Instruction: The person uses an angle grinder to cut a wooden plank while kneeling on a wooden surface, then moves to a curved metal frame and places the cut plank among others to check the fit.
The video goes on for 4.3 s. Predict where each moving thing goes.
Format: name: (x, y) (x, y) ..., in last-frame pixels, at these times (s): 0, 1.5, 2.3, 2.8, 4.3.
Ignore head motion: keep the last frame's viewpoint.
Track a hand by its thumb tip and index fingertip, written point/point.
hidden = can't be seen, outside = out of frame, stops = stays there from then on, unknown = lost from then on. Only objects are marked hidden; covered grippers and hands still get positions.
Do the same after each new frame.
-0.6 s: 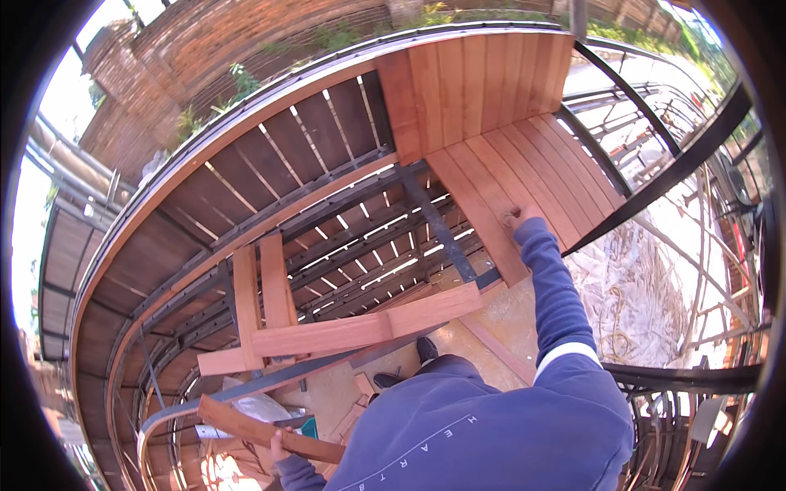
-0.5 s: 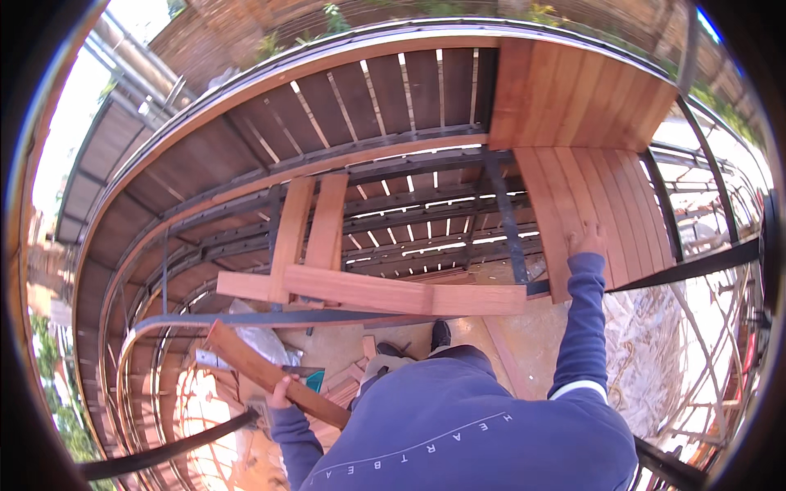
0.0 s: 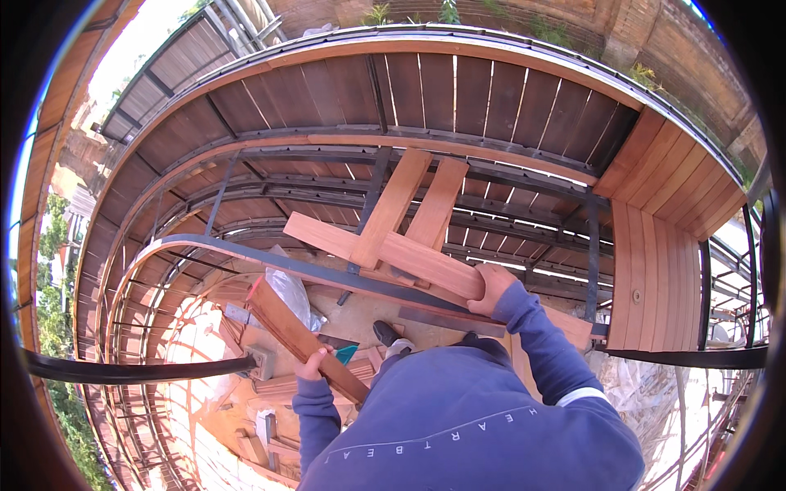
wooden plank with red-painted end: (305, 342) (280, 278) (267, 299) (278, 290) (263, 333)
short reddish wooden plank: (430, 265) (417, 207) (431, 217) (456, 206) (396, 201)
left hand: (320, 352)/(315, 335) (289, 301)/(292, 280) (280, 318)/(280, 300) (291, 312)/(288, 294) (278, 341)/(273, 327)
right hand: (473, 303)/(480, 272) (425, 288)/(424, 275) (447, 246)/(468, 251) (463, 198)/(464, 205) (398, 192)/(398, 197)

